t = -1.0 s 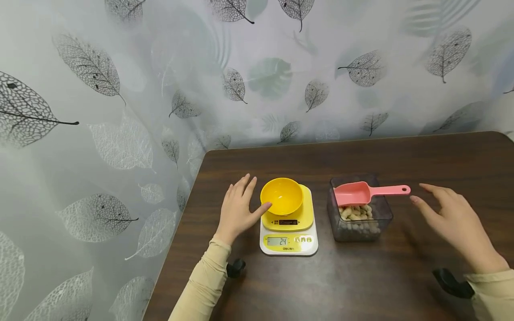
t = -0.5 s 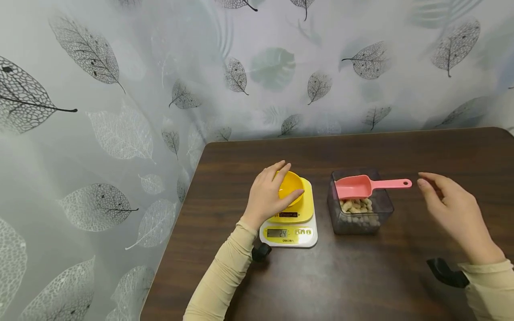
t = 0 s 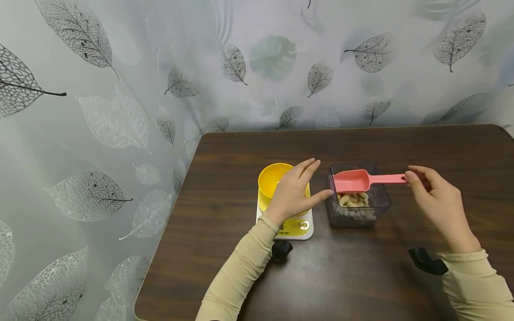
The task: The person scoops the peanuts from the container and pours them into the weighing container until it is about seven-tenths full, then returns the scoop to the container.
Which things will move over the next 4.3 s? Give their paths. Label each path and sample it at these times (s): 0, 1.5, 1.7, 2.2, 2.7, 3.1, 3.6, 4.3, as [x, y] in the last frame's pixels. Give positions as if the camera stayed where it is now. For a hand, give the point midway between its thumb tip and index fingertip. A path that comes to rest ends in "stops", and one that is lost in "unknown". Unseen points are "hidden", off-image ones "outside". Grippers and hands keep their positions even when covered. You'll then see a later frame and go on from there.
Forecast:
pink plastic scoop: [364, 180] [379, 176] [372, 181] [370, 183] [371, 185] [370, 186] [367, 189] [363, 185]
left hand: [327, 177] [345, 190] unknown
right hand: [410, 173] [401, 162] [392, 169] [395, 169] [396, 175] [393, 177] [393, 182] [386, 173]

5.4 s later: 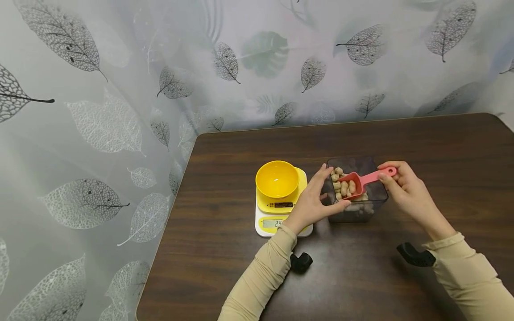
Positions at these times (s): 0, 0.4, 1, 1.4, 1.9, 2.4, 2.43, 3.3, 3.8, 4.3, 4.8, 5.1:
pink plastic scoop: [359, 182] [358, 182] [359, 182] [360, 182] [367, 180] [364, 182] [365, 182] [373, 181] [377, 182] [380, 177] [373, 164] [355, 157]
first scoopful of peanuts: [348, 187] [348, 189] [347, 190] [346, 190] [348, 188] [349, 190] [349, 190] [352, 188] [355, 188] [359, 183] [351, 171] [334, 164]
left hand: [342, 186] [342, 186] [342, 186] [342, 185] [342, 185] [343, 185] [343, 185] [342, 185] [343, 185] [343, 184] [335, 170] [320, 165]
right hand: [382, 172] [383, 172] [384, 169] [387, 169] [395, 168] [392, 171] [393, 171] [404, 171] [409, 173] [414, 168] [408, 154] [389, 145]

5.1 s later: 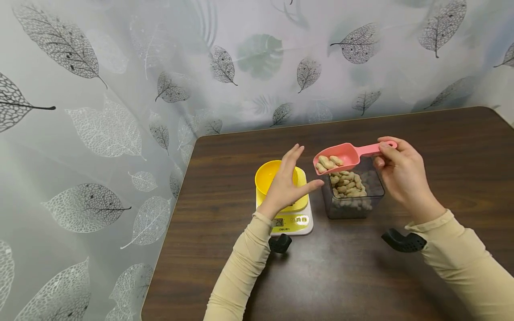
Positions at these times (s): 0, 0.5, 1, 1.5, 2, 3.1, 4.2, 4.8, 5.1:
pink plastic scoop: [349, 155] [313, 156] [302, 165] [302, 167] [315, 156] [369, 167] [364, 171] [362, 177] [362, 177]
first scoopful of peanuts: [328, 163] [294, 164] [281, 178] [276, 185] stops
left hand: [315, 164] [287, 166] [278, 177] [277, 179] [283, 169] [341, 180] stops
right hand: [382, 143] [342, 144] [323, 152] [323, 153] [341, 140] [378, 147] [368, 158] [369, 164] [370, 163]

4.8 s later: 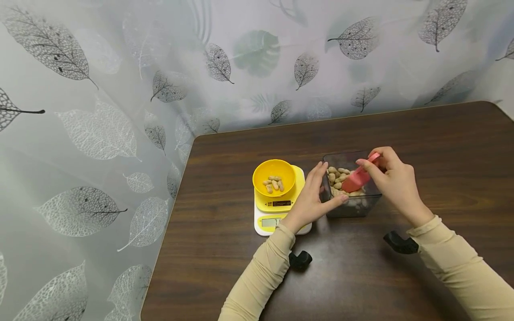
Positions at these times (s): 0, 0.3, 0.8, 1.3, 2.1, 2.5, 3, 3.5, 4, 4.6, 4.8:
pink plastic scoop: [361, 175] [361, 175] [360, 177] [359, 176] [360, 180] [359, 178] [354, 177] [355, 178] [365, 179] [374, 179] [374, 178]
second scoopful of peanuts: hidden hidden hidden hidden hidden hidden [343, 181] [344, 183] [349, 182] [356, 179] [357, 179]
right hand: [368, 161] [369, 160] [376, 163] [376, 158] [381, 168] [381, 165] [376, 165] [381, 164] [393, 168] [407, 170] [408, 170]

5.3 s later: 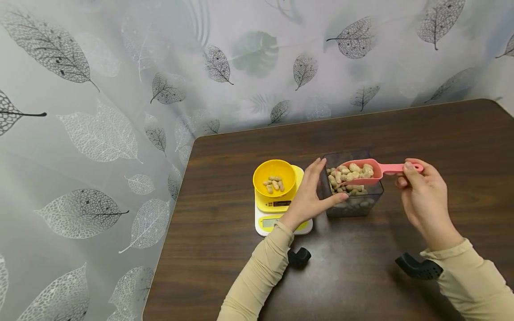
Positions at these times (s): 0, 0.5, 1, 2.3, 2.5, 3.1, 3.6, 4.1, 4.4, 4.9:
pink plastic scoop: [374, 170] [341, 163] [309, 156] [300, 167] [300, 165] [307, 158] [348, 150] [365, 161] [367, 164] [364, 168]
second scoopful of peanuts: [355, 172] [323, 165] [293, 159] [275, 182] stops
left hand: [337, 177] [317, 164] [283, 164] [274, 179] [274, 179] [277, 172] [311, 165] [338, 175] [341, 178] [340, 179]

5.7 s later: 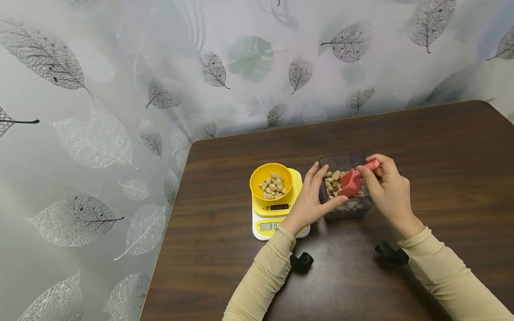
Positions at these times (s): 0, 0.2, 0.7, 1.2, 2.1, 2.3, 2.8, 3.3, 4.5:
pink plastic scoop: [356, 178] [356, 178] [353, 181] [349, 180] [348, 178] [348, 178] [347, 177] [356, 179] [330, 155]
third scoopful of peanuts: hidden hidden hidden hidden hidden hidden [333, 186] [335, 187] [306, 163]
left hand: [338, 181] [338, 181] [338, 182] [338, 181] [340, 181] [339, 181] [339, 181] [336, 180] [304, 165]
right hand: [367, 163] [369, 163] [370, 169] [369, 167] [367, 163] [366, 164] [370, 161] [386, 165] [361, 139]

